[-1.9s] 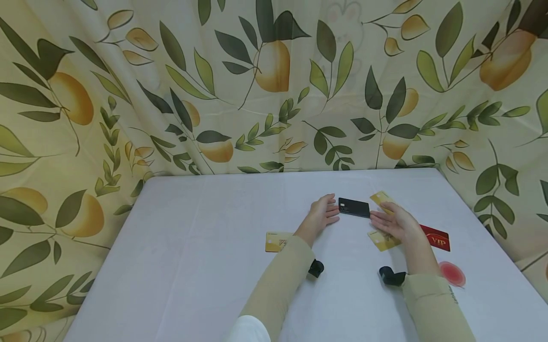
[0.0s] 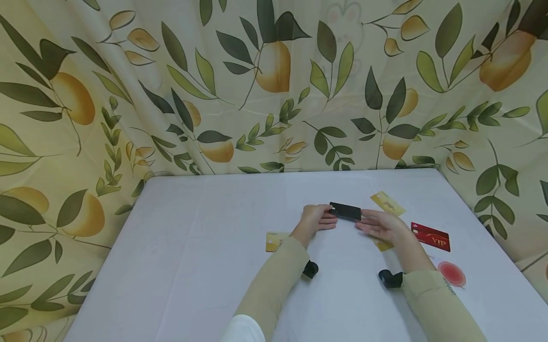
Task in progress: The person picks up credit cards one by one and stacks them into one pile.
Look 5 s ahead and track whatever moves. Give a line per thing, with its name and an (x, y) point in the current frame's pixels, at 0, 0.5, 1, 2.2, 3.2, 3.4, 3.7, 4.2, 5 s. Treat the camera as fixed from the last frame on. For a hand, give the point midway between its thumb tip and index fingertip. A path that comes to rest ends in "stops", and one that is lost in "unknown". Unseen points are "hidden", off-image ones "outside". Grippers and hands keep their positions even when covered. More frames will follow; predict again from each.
black credit card: (345, 211) (340, 213) (333, 215) (299, 227) (283, 239) stops
left hand: (341, 206) (336, 211) (329, 212) (295, 227) (279, 239) stops
right hand: (372, 210) (366, 214) (358, 215) (324, 228) (308, 240) stops

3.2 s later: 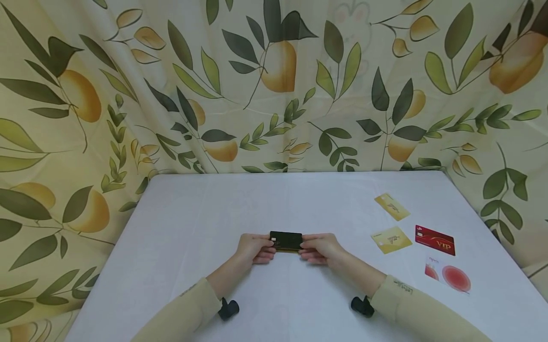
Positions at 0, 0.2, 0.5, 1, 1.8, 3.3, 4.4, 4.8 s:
left hand: (282, 239) (282, 240) (282, 241) (282, 242) (281, 243) (317, 234) (379, 241) (385, 243)
right hand: (311, 241) (310, 241) (310, 242) (309, 243) (310, 243) (375, 223) (424, 224) (422, 226)

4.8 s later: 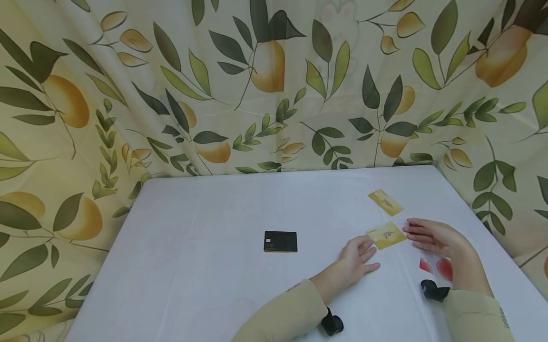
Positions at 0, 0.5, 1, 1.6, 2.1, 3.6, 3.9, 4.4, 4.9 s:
gold VIP card: (386, 236) (386, 235) (382, 235) (377, 235) (372, 236) (352, 225) (343, 223) (324, 223) (304, 228)
left hand: (379, 237) (377, 237) (371, 235) (367, 231) (359, 230) (346, 222) (338, 220) (319, 221) (299, 227)
right hand: (414, 219) (411, 222) (413, 220) (406, 223) (402, 227) (379, 222) (367, 219) (351, 222) (330, 227)

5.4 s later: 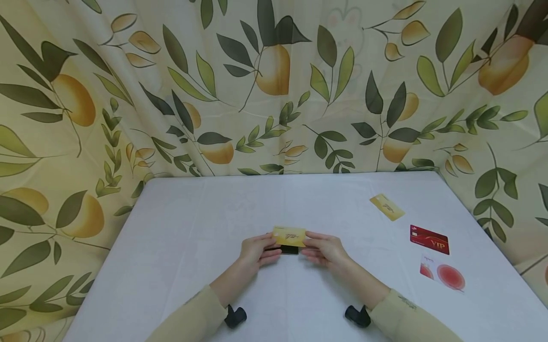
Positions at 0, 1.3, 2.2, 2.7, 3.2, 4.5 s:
left hand: (285, 236) (277, 244) (278, 244) (278, 245) (278, 245) (286, 238)
right hand: (315, 236) (305, 243) (306, 242) (306, 242) (307, 242) (338, 239)

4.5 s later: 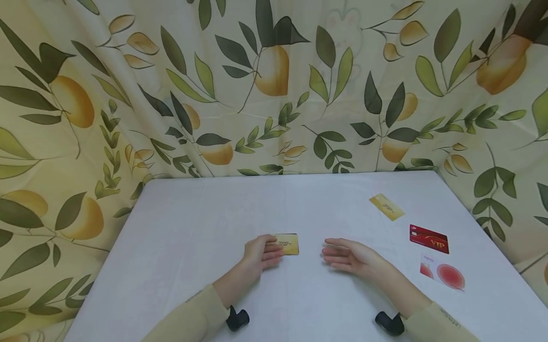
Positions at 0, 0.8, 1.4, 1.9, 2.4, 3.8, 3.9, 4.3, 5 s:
left hand: (286, 239) (346, 240) (375, 241) (401, 242) (415, 244) (426, 248) (426, 248) (424, 246) (418, 241)
right hand: (338, 239) (403, 236) (445, 240) (477, 245) (497, 257) (495, 266) (495, 265) (489, 264) (484, 266)

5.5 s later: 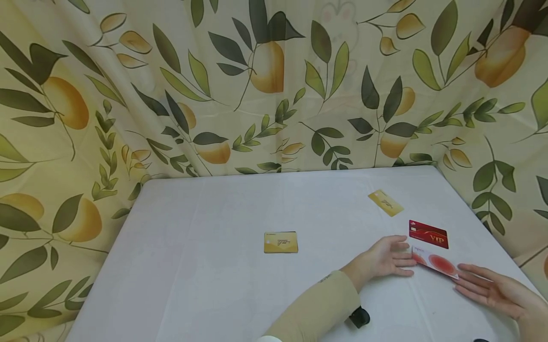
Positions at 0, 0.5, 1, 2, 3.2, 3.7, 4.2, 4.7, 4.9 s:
white card with red circle: (435, 262) (432, 259) (419, 249) (381, 230) (328, 227) (309, 232) (290, 236) (282, 240) (281, 241)
left hand: (418, 242) (420, 245) (408, 239) (374, 225) (323, 225) (303, 230) (285, 236) (278, 239) (278, 240)
right hand: (479, 262) (468, 263) (450, 252) (411, 228) (358, 225) (336, 229) (317, 233) (306, 236) (306, 238)

